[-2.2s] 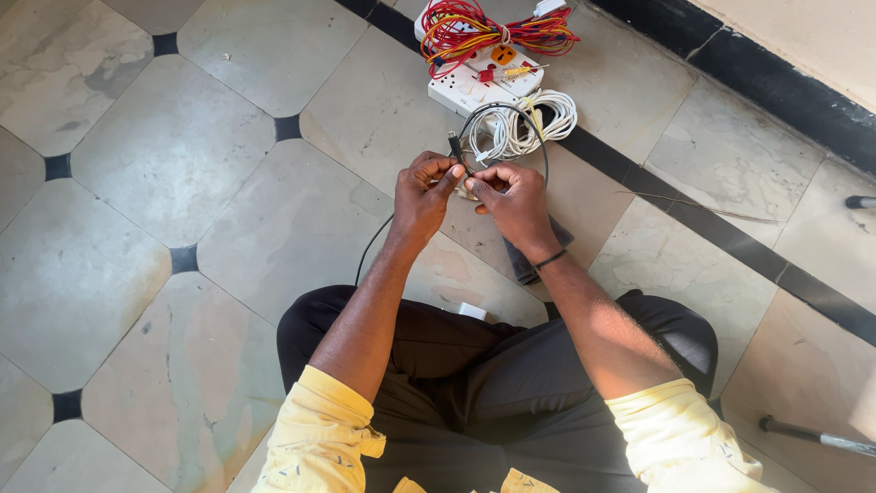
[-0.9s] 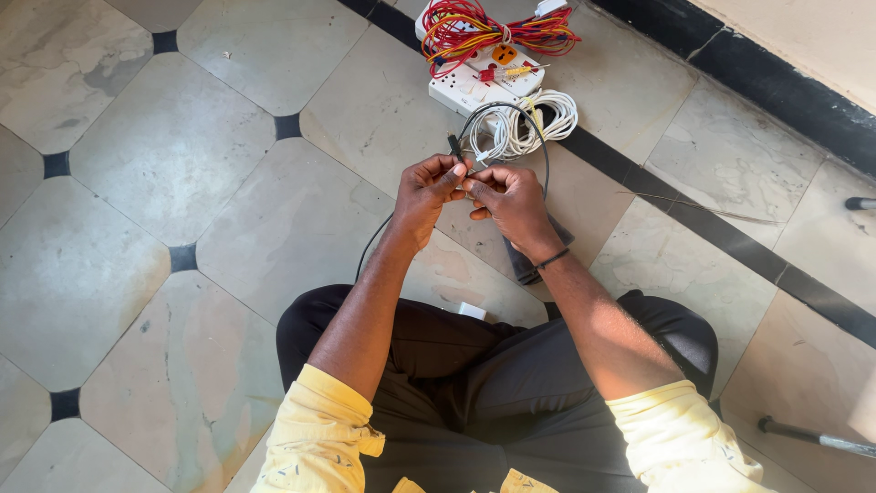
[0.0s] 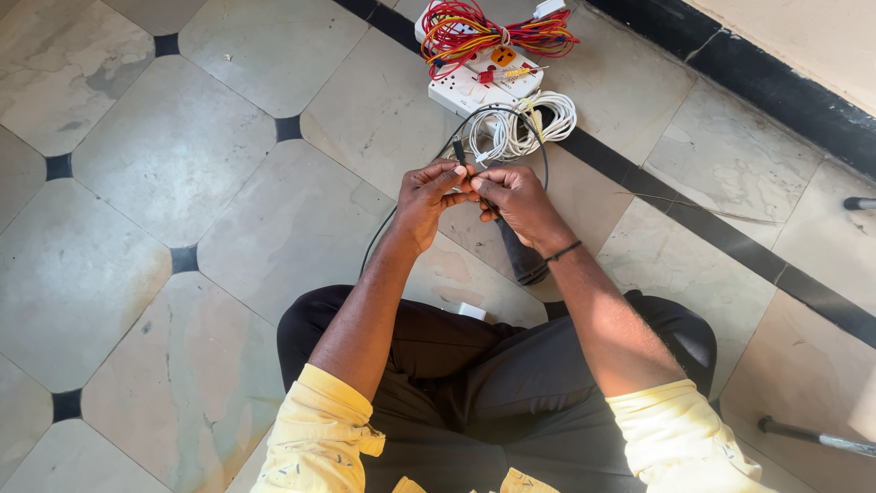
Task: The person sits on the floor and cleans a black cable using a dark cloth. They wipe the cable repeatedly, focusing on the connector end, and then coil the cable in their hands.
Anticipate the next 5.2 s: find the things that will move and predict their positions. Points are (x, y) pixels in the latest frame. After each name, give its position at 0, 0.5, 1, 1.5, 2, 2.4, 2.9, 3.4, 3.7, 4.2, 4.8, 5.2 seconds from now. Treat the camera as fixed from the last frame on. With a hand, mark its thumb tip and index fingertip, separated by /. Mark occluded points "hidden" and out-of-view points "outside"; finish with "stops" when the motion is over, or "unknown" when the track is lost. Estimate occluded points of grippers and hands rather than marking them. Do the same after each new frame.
right hand: (475, 182)/(467, 189) (470, 184)/(466, 184) (474, 185)/(474, 178) (467, 184)/(467, 181) (468, 182)/(474, 181) (468, 183)/(476, 185) (472, 183)/(480, 184) (470, 183)/(478, 182) (468, 182)/(464, 162) (469, 182)/(465, 177) (479, 173)/(474, 181) (488, 168)/(486, 153)

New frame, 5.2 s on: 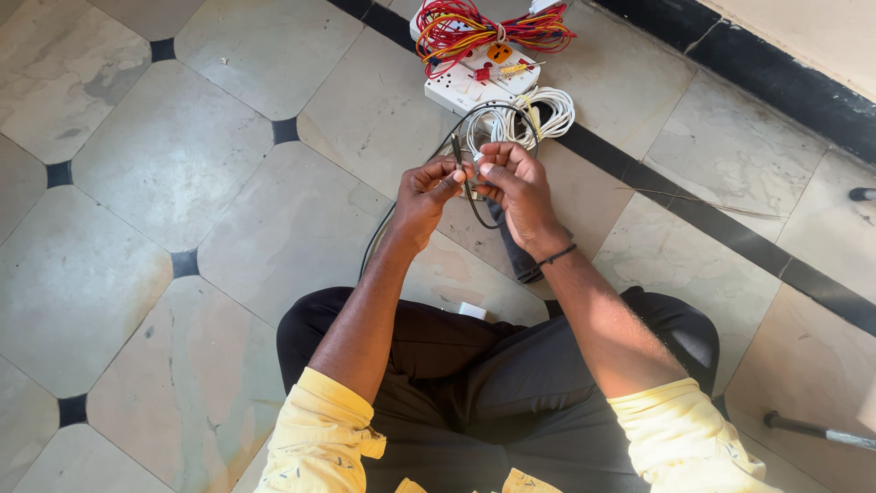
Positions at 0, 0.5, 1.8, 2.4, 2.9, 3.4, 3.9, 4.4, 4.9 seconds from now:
left hand: (464, 172)/(471, 171) (479, 183)/(474, 175) (466, 169)/(467, 163) (469, 178)/(474, 160) (470, 175)/(468, 169) (465, 171)/(463, 164) (464, 169)/(470, 172) (477, 180)/(479, 169) (473, 180)/(477, 170)
right hand: (486, 165)/(483, 150) (487, 166)/(489, 128) (480, 172)/(482, 161) (483, 170)/(483, 158) (486, 166)/(485, 156) (482, 170)/(481, 159) (489, 166)/(488, 156) (487, 170)/(486, 178) (489, 176)/(482, 175)

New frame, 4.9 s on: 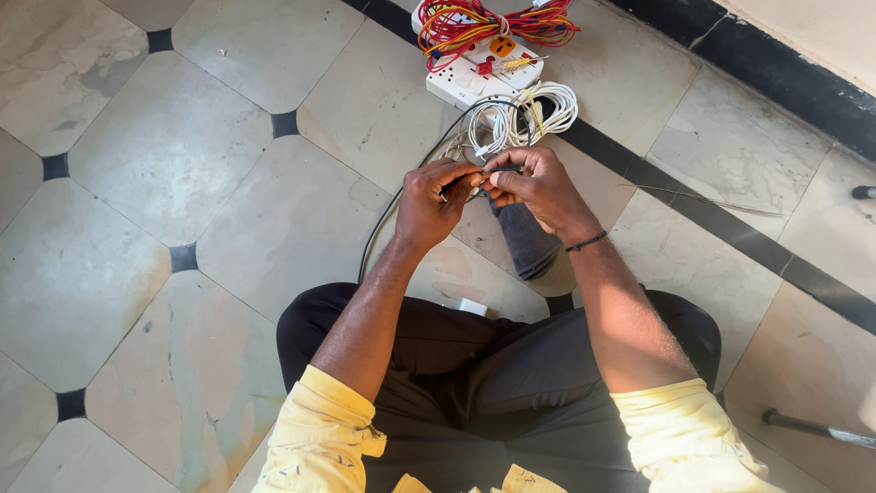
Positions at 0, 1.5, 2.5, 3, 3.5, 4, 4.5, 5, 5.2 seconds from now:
left hand: (476, 178)/(480, 168) (477, 185)/(479, 175) (475, 172)/(472, 183) (476, 184)/(470, 184) (480, 180)/(470, 182) (479, 180)/(470, 178) stops

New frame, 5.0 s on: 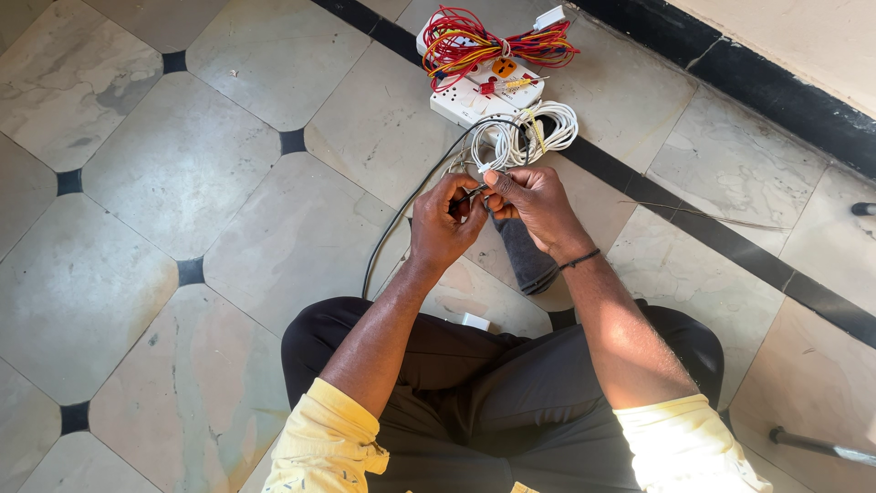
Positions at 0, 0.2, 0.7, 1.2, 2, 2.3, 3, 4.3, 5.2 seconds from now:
left hand: (482, 199)/(474, 188) (482, 197)/(477, 191) (469, 186)/(481, 202) stops

